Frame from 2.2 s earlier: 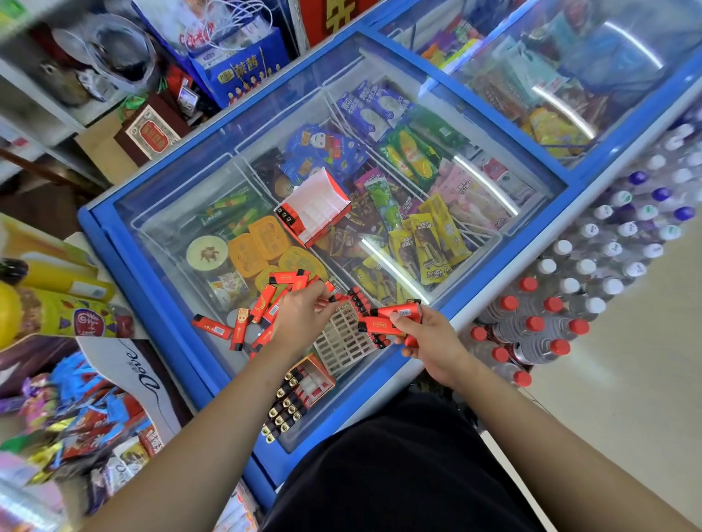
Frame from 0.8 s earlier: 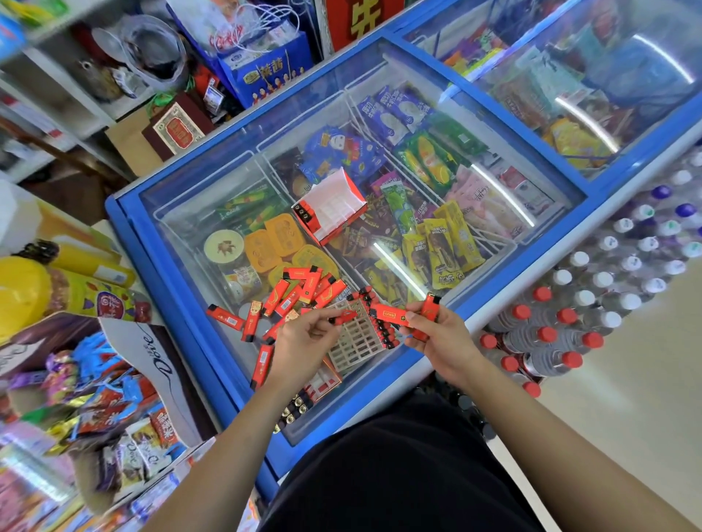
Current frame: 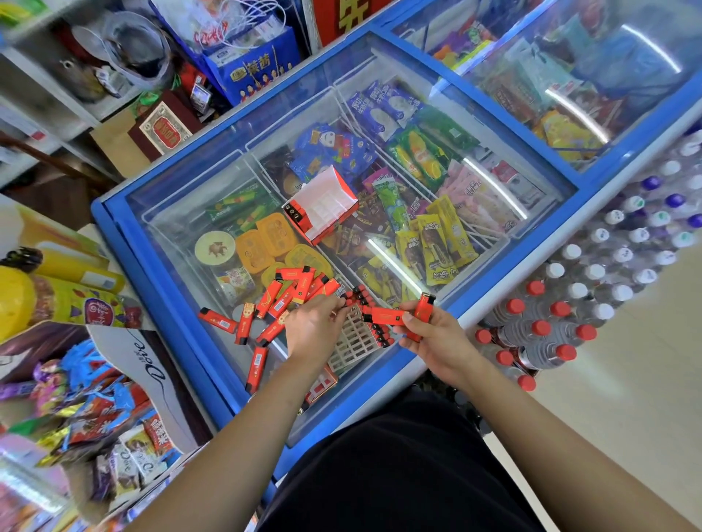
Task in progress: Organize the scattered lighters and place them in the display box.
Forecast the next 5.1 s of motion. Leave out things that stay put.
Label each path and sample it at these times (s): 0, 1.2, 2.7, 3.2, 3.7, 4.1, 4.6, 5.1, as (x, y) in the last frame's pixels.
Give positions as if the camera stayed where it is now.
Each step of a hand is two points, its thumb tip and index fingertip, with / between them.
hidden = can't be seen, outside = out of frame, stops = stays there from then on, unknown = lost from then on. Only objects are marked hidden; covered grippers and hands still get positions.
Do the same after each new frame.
orange box of gold-topped lighters: (318, 386) (318, 386) (318, 386) (297, 386) (293, 390) stops
red lighter with gold print: (384, 316) (288, 276) (296, 223) hidden hidden hidden hidden hidden
red lighter with black top: (421, 314) (375, 318) (391, 295) (352, 331) (319, 371) (306, 382) hidden hidden
left hand: (347, 311)/(343, 309) (277, 288)/(274, 280) (290, 225)/(294, 219) (295, 374)/(290, 350) (304, 417)/(277, 372) (302, 415)/(277, 373) (303, 414)/(275, 371) (250, 373)/(247, 364)
right hand: (403, 317)/(399, 309) (369, 305)/(363, 303) (381, 290)/(385, 277) (344, 327)/(343, 311) (320, 381)/(313, 370) (315, 385)/(306, 374) (315, 390)/(308, 385) (302, 297)/(281, 272)

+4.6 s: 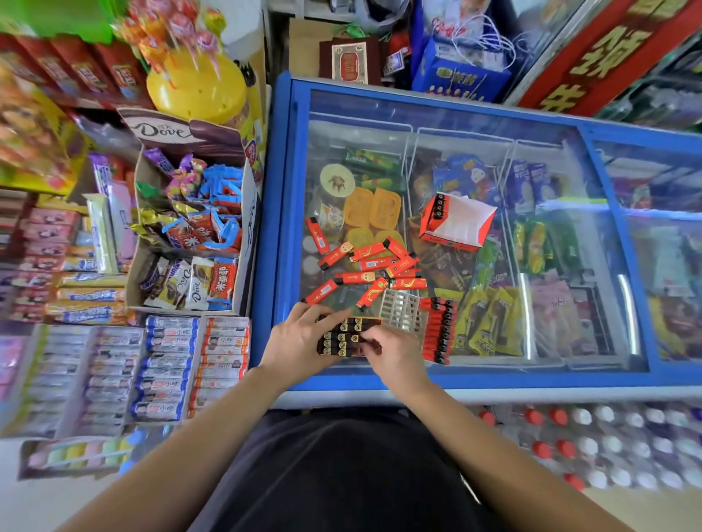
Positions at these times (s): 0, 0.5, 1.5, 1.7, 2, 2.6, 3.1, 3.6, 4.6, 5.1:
red lighter with barcode: (321, 292) (325, 289) (347, 272) (351, 269) (347, 270) (342, 268) (359, 261) (379, 272) (323, 298) (311, 310)
left hand: (340, 358)/(347, 310) (321, 295)/(321, 286) (371, 288)/(358, 254) (348, 288)/(355, 259) (349, 290)/(342, 262) (331, 280)/(335, 266) (354, 272)/(362, 252) (379, 288)/(382, 268) (330, 311)/(326, 298) (316, 323)/(314, 310)
right hand: (363, 348)/(363, 340) (403, 273)/(400, 242) (395, 270)/(397, 250) (404, 272)/(402, 253) (402, 268)/(400, 258) (415, 250)/(405, 240) (412, 285)/(407, 267) (383, 301)/(388, 286) (374, 353)/(377, 343) (357, 349)/(366, 340)

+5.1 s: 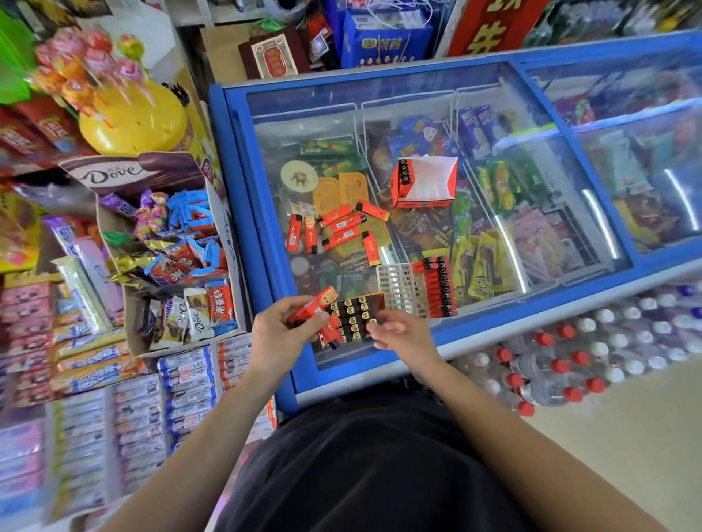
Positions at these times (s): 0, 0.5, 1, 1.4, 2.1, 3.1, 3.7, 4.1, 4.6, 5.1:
red lighter with barcode: (315, 305) (327, 310) (334, 305) (337, 302) (341, 303) (362, 302) (405, 304) (422, 309) (434, 315) (442, 299)
left hand: (324, 315)/(318, 303) (336, 322)/(332, 310) (344, 317)/(339, 304) (347, 319)/(341, 300) (349, 321)/(345, 300) (361, 326)/(354, 302) (358, 322)/(357, 298) (349, 317)/(349, 299) (363, 333)/(370, 327) (363, 332)/(365, 333)
right hand: (369, 327)/(375, 317) (366, 325)/(372, 325) (359, 343)/(364, 323) (392, 325)/(392, 317) (435, 285)/(441, 279) (391, 304)/(389, 283) (408, 319)/(406, 311) (421, 316)/(417, 314) (433, 312)/(433, 294) (445, 295)/(446, 283)

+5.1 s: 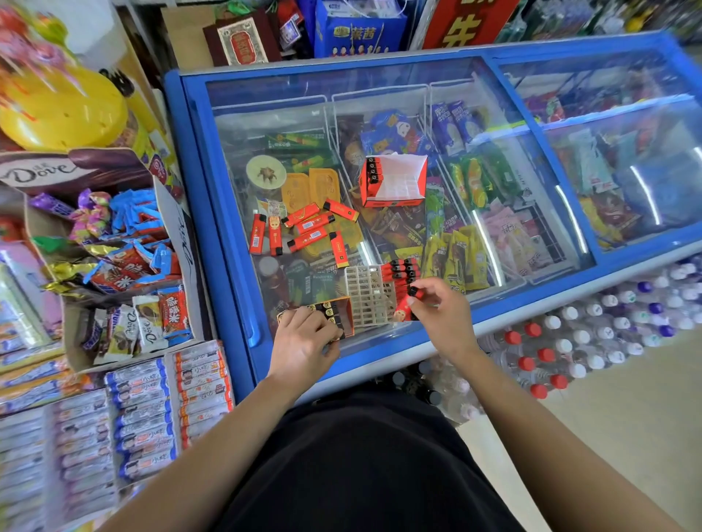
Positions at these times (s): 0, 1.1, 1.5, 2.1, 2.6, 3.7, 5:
red lighter with barcode: (408, 304) (404, 290) hidden hidden hidden hidden hidden
red lighter with black top: (339, 249) (339, 249) (339, 249) (338, 248) (347, 247) (452, 242) (424, 208)
red lighter with black top: (307, 239) (307, 239) (307, 239) (306, 237) (307, 246) (403, 269) hidden
left hand: (328, 338)/(330, 340) (335, 341)/(322, 300) (338, 345)/(323, 299) (299, 253)/(290, 236) (314, 248)/(311, 243) (394, 265)/(396, 262) (387, 173)/(382, 139)
right hand: (412, 299)/(412, 287) (406, 285)/(405, 280) (385, 273)/(385, 267) (331, 246)/(335, 235) (345, 239)/(342, 226) (460, 245)/(469, 234) (437, 211)/(441, 198)

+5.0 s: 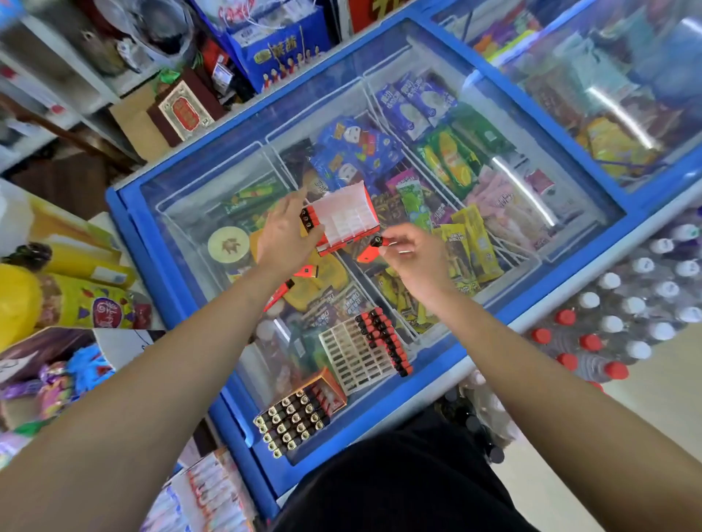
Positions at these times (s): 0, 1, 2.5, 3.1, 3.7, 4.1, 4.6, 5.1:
red and white display box: (342, 217) (361, 282) (357, 288) stops
red lighter with black top: (305, 271) (305, 271) (298, 269) (289, 258) (373, 267) (354, 272) hidden hidden
red lighter with black top: (371, 250) (342, 306) hidden hidden hidden hidden hidden hidden
red lighter with barcode: (275, 295) (275, 295) (288, 331) (263, 334) (250, 340) (257, 345) (268, 339) (272, 340)
red lighter with black top: (258, 292) (258, 292) (283, 329) (258, 340) (262, 385) (269, 394) (282, 390) (285, 392)
left hand: (320, 225)/(303, 189) (325, 295)/(324, 274) (284, 345)/(280, 326) (269, 343)/(263, 331) (257, 350)/(253, 341) (264, 356)/(261, 348) (278, 350)/(275, 343) (281, 352)/(278, 345)
right hand: (383, 251)/(382, 235) (350, 309)/(342, 301) (295, 267)/(295, 257) (275, 274)/(277, 264) (361, 280)/(359, 268) (348, 283)/(348, 272) (342, 271)/(343, 276) (341, 275)/(347, 278)

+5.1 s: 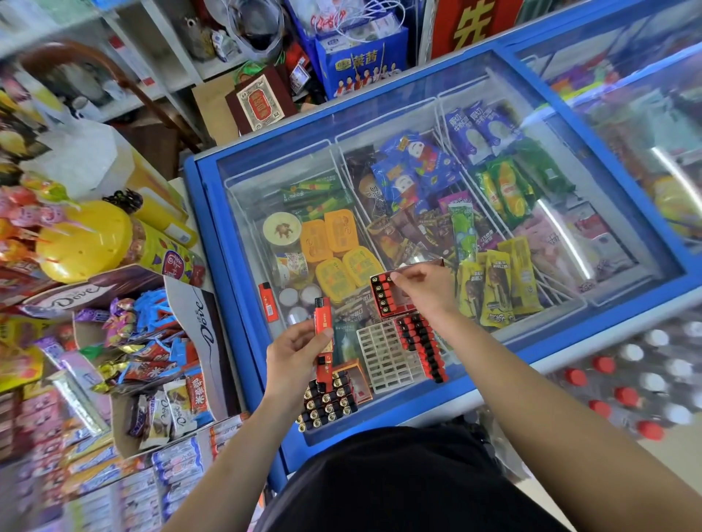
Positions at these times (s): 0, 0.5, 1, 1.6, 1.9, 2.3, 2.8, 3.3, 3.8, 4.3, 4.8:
red lighter with barcode: (322, 319) (319, 306) (311, 308) (323, 362) (316, 376) (325, 394) (331, 395) (332, 401) (334, 402) (303, 408) (297, 413)
red lighter with black top: (324, 371) (342, 353) (360, 331) (377, 362) (385, 379) (422, 397) (416, 367) (420, 353) hidden hidden hidden
left hand: (330, 331)/(326, 325) (326, 319)/(333, 317) (321, 320)/(325, 317) (326, 376)/(317, 349) (312, 390)/(310, 368) (320, 405)/(317, 384) (326, 402)/(325, 377) (329, 406)/(329, 383) (338, 408)/(341, 385) (303, 403)/(303, 393) (288, 410)/(286, 408)
right hand: (393, 274)/(398, 278) (362, 314)/(367, 308) (370, 353)/(364, 326) (385, 363)/(371, 357) (388, 383)/(378, 374) (428, 412)/(426, 407) (422, 372)/(415, 364) (423, 352)/(421, 348) (347, 403)/(343, 381) (366, 375)/(354, 359) (364, 377)/(358, 371)

